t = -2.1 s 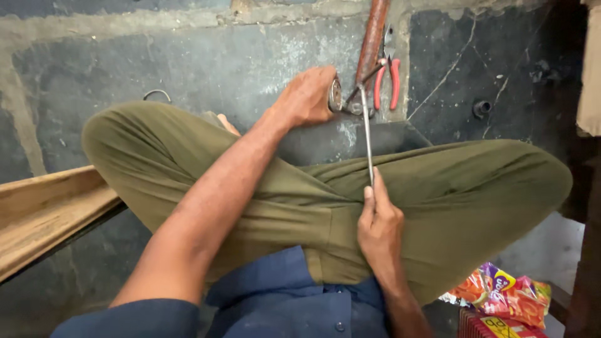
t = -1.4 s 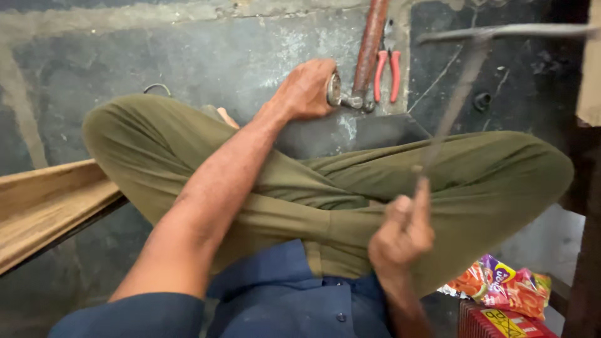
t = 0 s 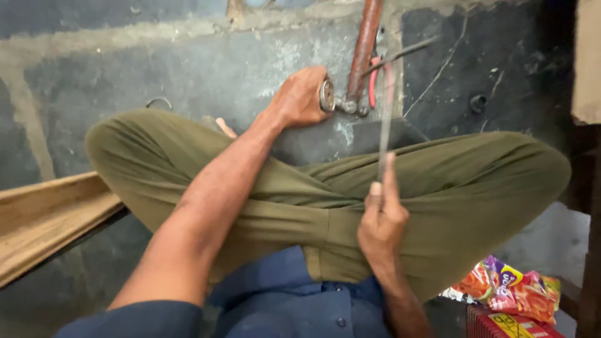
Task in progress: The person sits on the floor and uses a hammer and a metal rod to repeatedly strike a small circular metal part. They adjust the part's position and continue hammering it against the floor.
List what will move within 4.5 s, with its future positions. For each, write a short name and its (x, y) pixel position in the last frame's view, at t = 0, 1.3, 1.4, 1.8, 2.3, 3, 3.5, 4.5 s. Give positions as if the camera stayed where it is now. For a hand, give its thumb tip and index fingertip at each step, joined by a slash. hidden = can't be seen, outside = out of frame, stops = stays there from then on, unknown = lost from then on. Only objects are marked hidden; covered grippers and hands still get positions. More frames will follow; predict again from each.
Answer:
small cylindrical metal part: (325, 95) (324, 94) (324, 94) (324, 93) (328, 82) (323, 72) (342, 74) (325, 89)
steel T-handle wrench: (386, 113) (366, 118) (360, 122) (368, 124) (391, 111) (382, 109) (387, 105) (370, 112)
left hand: (329, 103)/(321, 85) (326, 104)/(321, 83) (326, 102)/(321, 82) (325, 104)/(320, 84) (365, 100)/(336, 49) (354, 97)/(326, 37) (362, 103)/(348, 46) (327, 110)/(326, 70)
right hand: (375, 187)/(392, 156) (368, 193)/(380, 162) (365, 190)/(375, 159) (366, 184)/(378, 156) (375, 171)/(380, 153) (366, 167)/(373, 149) (372, 165)/(376, 149) (367, 183)/(381, 156)

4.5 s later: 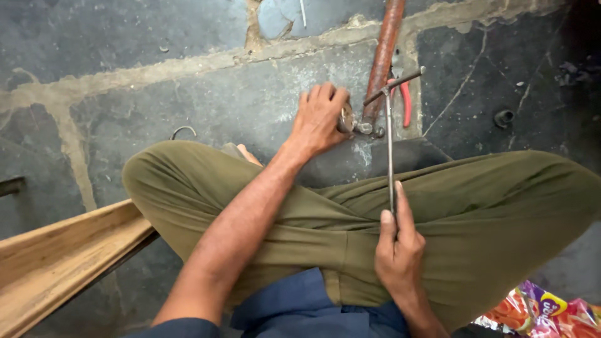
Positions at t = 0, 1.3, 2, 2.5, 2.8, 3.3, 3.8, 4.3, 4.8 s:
steel T-handle wrench: (390, 143) (431, 132) (390, 150) (445, 133) (392, 146) (391, 144) (428, 127) (439, 128) (375, 148)
left hand: (346, 136)/(344, 99) (343, 136)/(340, 114) (337, 128)/(339, 113) (338, 128)/(338, 112) (341, 128)/(338, 110) (336, 130)/(338, 116) stops
right hand: (388, 215)/(402, 187) (412, 222)/(429, 193) (391, 215)/(402, 187) (412, 223)/(429, 195) (390, 211)/(397, 185) (395, 213)/(405, 185) (405, 215)/(419, 187) (401, 217)/(412, 192) (377, 208)/(378, 186)

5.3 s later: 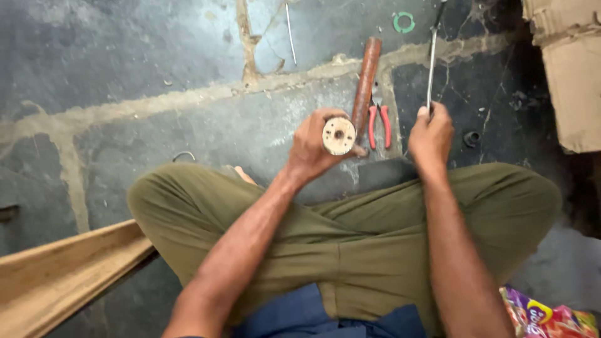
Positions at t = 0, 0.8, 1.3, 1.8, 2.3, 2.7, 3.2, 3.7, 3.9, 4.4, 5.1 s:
small cylindrical metal part: (338, 135) (314, 117) (303, 122) (277, 108) (291, 106) (303, 112) (311, 117) (296, 131) (297, 129) (305, 135) (305, 135)
steel T-handle wrench: (432, 66) (402, 87) (404, 89) (418, 57) (409, 80) (401, 80) (409, 86) (399, 84) (404, 87) stops
thin metal rod: (290, 33) (290, 33) (290, 33) (290, 33) (290, 33) (290, 33) (290, 33) (290, 33) (290, 33) (290, 33) (344, 122)
left hand: (364, 152)/(340, 115) (349, 128)/(313, 90) (292, 93)/(306, 106) (251, 83)/(286, 93) (327, 109)/(281, 85) (338, 127)/(292, 88) (320, 133)/(303, 107) (288, 141)/(294, 115) (293, 144)/(294, 115) (319, 50)/(298, 53) (350, 117)/(348, 106)
right hand: (422, 106)/(427, 103) (385, 129)/(404, 119) (396, 118)/(403, 115) (396, 118)/(392, 113) (404, 112)/(387, 121) (397, 108)/(382, 118) (389, 122)/(404, 110) (375, 129)/(396, 112) (369, 128)/(386, 107) (379, 121)/(398, 100) (376, 117)/(370, 113)

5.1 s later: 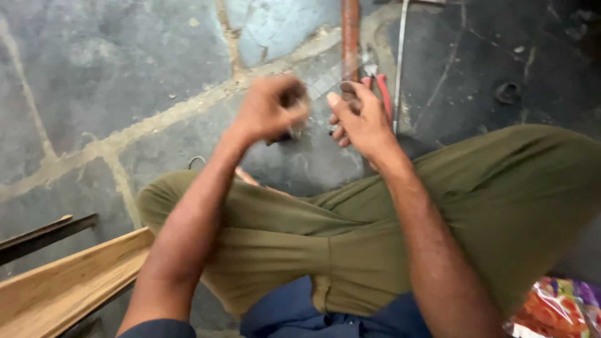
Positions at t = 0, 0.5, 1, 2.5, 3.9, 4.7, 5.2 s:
small cylindrical metal part: (282, 135) (281, 131) (316, 125) (309, 130) (308, 132) stops
thin metal rod: (346, 101) (387, 81) (402, 78) (356, 117) (391, 90) (362, 114) (354, 115)
left hand: (305, 106)/(303, 93) (280, 148)/(278, 117) (312, 141)/(316, 112) (320, 145)/(315, 116) (310, 151)/(311, 108) stops
right hand: (335, 99)/(337, 94) (355, 87)/(346, 95) (387, 69)/(377, 74) (321, 118)/(324, 115) (353, 88)/(356, 96) (334, 122)/(343, 117) (334, 127)/(343, 119)

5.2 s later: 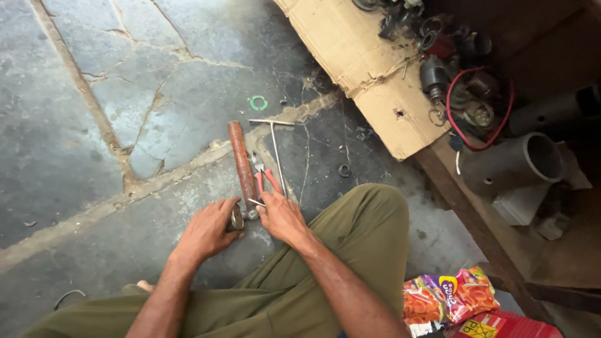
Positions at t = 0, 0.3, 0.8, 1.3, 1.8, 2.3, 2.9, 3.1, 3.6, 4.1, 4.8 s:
small cylindrical metal part: (235, 218) (235, 218) (233, 218) (238, 217) (229, 229) (224, 214) (194, 212) (197, 216) (201, 219) (198, 217) (206, 227)
thin metal rod: (259, 204) (257, 204) (258, 205) (260, 198) (262, 190) (252, 208) (248, 204) (235, 207) (235, 235) (239, 234) (238, 220)
left hand: (240, 235)/(237, 199) (241, 234)/(236, 198) (238, 233)/(238, 197) (239, 234)/(236, 200) (226, 239)/(226, 217) (225, 230)/(219, 203) (202, 230)/(194, 201) (206, 232)/(195, 201) (212, 237)/(190, 208) (210, 234)/(192, 206) (202, 243)/(206, 217)
right hand: (259, 209)/(264, 201) (259, 210)/(262, 201) (262, 209)/(263, 203) (269, 208)/(267, 180) (265, 195)/(266, 188) (253, 214)/(256, 207) (243, 203)/(246, 195) (235, 201)/(238, 194) (231, 227)/(236, 218) (235, 224)/(239, 218) (236, 213)/(240, 208)

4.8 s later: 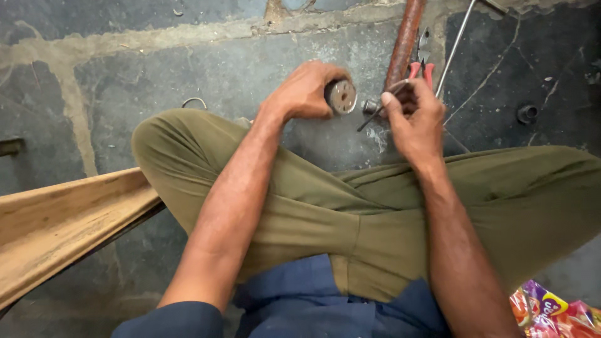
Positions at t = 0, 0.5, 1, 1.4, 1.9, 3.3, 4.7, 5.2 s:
small cylindrical metal part: (341, 97) (358, 83) (362, 85) (372, 83) (379, 92) hidden hidden hidden
thin metal rod: (382, 106) (413, 80) (407, 61) (406, 66) (402, 74) (394, 83) (392, 73) (395, 77)
hammer with reddish-brown handle: (402, 47) (402, 47) (402, 47) (402, 47) (402, 47) (402, 47) (417, 83) (500, 105)
left hand: (330, 112)/(346, 85) (353, 109)/(353, 65) (362, 108)/(365, 70) (382, 108)/(381, 64) (388, 83)/(396, 73) (376, 93)/(389, 81) (380, 83)/(387, 77) (380, 87)/(389, 81)
right hand: (386, 96)/(392, 93) (412, 78)/(421, 75) (412, 56)/(429, 36) (408, 58)/(421, 45) (405, 76)/(417, 65) (441, 70)/(471, 61) (440, 90)/(442, 75) (502, 156)/(545, 115)

